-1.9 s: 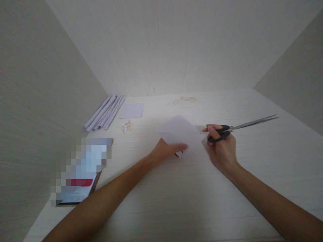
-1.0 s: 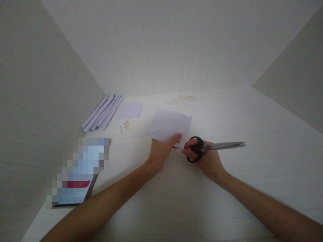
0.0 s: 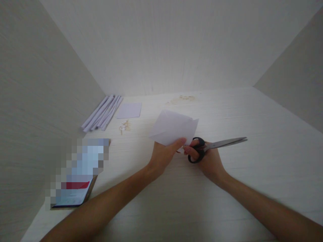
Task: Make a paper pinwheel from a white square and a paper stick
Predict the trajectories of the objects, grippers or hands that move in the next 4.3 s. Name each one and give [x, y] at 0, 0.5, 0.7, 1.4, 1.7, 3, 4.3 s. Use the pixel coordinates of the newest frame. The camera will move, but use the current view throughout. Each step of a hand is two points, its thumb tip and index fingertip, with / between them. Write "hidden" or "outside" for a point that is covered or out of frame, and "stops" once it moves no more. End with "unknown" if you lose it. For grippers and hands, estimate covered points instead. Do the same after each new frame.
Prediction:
white paper square with corner slits: [175, 128] [167, 126] [158, 121] [150, 115] stops
black-handled scissors: [208, 147] [206, 144] [199, 144] [180, 153] stops
left hand: [185, 137]/[182, 133] [178, 131]/[176, 132] [171, 123]/[171, 128] [163, 115]/[166, 120] [165, 116]/[167, 121] stops
right hand: [182, 147]/[189, 150] [184, 146]/[185, 149] [181, 155]/[183, 153] [177, 164]/[186, 179] [177, 162]/[188, 178] [176, 162]/[186, 176] [178, 163]/[191, 174]

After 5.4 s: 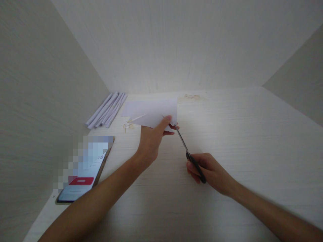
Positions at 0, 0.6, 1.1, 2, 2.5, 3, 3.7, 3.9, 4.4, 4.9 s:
white paper square with corner slits: [156, 113] [156, 114] [156, 114] [157, 116] [184, 133] [190, 142] [174, 123] [175, 122] [174, 123] [180, 126]
black-handled scissors: [187, 151] [187, 151] [187, 150] [195, 143] [226, 134] [229, 126] [225, 130] [210, 141] [208, 146] [208, 149]
left hand: [171, 115]/[173, 121] [171, 115]/[172, 120] [170, 116]/[171, 121] [172, 118]/[172, 121] [194, 147]/[192, 145] [188, 146]/[191, 145] [181, 129]/[178, 126] [182, 130]/[179, 131] [183, 133]/[179, 140] [186, 135]/[184, 140]
right hand: [183, 164]/[196, 175] [182, 164]/[195, 174] [182, 162]/[195, 174] [188, 153]/[193, 166] [203, 137]/[208, 139] [207, 134]/[211, 132] [204, 134]/[205, 137] [189, 148]/[190, 147] [187, 151]/[191, 152] [186, 153]/[189, 153]

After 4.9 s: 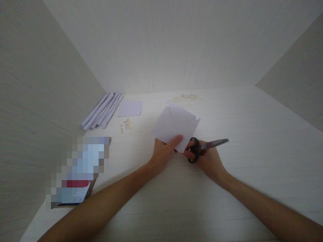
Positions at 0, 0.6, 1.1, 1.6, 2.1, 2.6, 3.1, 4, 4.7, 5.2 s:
white paper square with corner slits: [176, 126] [177, 125] [177, 125] [176, 125] [176, 126] [176, 130] [166, 126] [150, 122] stops
black-handled scissors: [203, 147] [205, 147] [203, 145] [202, 144] [202, 143] [203, 143] [202, 141] [182, 151] stops
left hand: [182, 134]/[180, 139] [182, 137]/[180, 140] [184, 139]/[179, 141] [183, 139]/[179, 140] [184, 138]/[180, 141] [184, 142]/[180, 141] [177, 133]/[177, 138] [163, 123]/[164, 125] stops
right hand: [181, 152]/[184, 152] [181, 153]/[187, 153] [182, 149]/[189, 153] [182, 149]/[187, 153] [183, 148]/[188, 152] [183, 150]/[187, 154] [183, 151]/[185, 149] [178, 160]/[188, 170] stops

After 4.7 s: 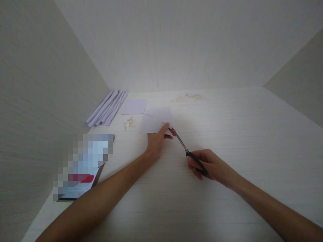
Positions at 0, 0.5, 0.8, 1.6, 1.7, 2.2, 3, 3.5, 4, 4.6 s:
white paper square with corner slits: [156, 120] [156, 120] [157, 120] [156, 120] [156, 120] [157, 120] [157, 120] [156, 120] [177, 128] [178, 128]
black-handled scissors: [186, 150] [186, 150] [186, 150] [186, 150] [186, 150] [186, 150] [186, 150] [190, 147] [209, 135] [209, 135]
left hand: [169, 123]/[170, 125] [169, 123]/[170, 126] [170, 122]/[170, 125] [169, 123]/[169, 125] [169, 123]/[170, 126] [169, 123]/[169, 125] [169, 123]/[169, 125] [169, 122]/[169, 124] [188, 137]/[186, 141] [188, 138]/[187, 140]
right hand: [183, 159]/[192, 170] [184, 159]/[193, 170] [184, 158]/[195, 169] [183, 158]/[193, 170] [183, 158]/[192, 170] [184, 158]/[193, 170] [184, 159]/[195, 171] [184, 161]/[196, 169] [190, 144]/[195, 143] [189, 146]/[195, 144]

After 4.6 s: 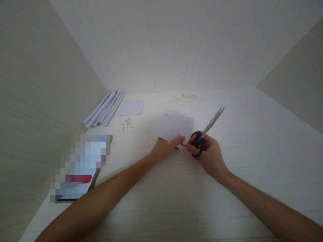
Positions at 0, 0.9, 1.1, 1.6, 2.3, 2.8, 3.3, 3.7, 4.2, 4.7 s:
white paper square with corner slits: [174, 128] [175, 129] [176, 128] [182, 125] [175, 124] [175, 128] [174, 126] [176, 127] stops
black-handled scissors: [203, 134] [204, 133] [203, 133] [220, 126] [211, 129] [207, 131] [205, 135] [205, 134] stops
left hand: [184, 137]/[183, 139] [186, 137]/[185, 141] [182, 135]/[180, 134] [177, 132]/[177, 131] [181, 131]/[179, 129] [184, 135]/[181, 137] [184, 134]/[181, 136] [185, 136]/[182, 137] [186, 136]/[183, 139] [187, 137]/[183, 135]
right hand: [185, 145]/[191, 143] [186, 143]/[191, 142] [186, 142]/[192, 142] [199, 131]/[206, 133] [192, 136]/[198, 137] [188, 141]/[195, 139] [184, 147]/[192, 142] [185, 146]/[193, 142] stops

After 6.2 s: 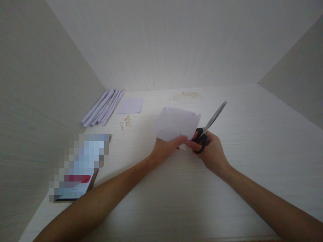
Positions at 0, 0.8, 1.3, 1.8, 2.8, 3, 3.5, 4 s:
white paper square with corner slits: [178, 125] [179, 126] [176, 126] [159, 119] [155, 112] stops
black-handled scissors: [205, 130] [204, 130] [205, 129] [200, 130] [182, 148] stops
left hand: [187, 136]/[183, 135] [187, 137]/[183, 136] [186, 136]/[183, 137] [173, 121]/[173, 124] [169, 114]/[169, 118] stops
right hand: [185, 142]/[193, 140] [185, 143]/[194, 142] [186, 141]/[194, 139] [190, 137]/[189, 143] [176, 161]/[188, 170] stops

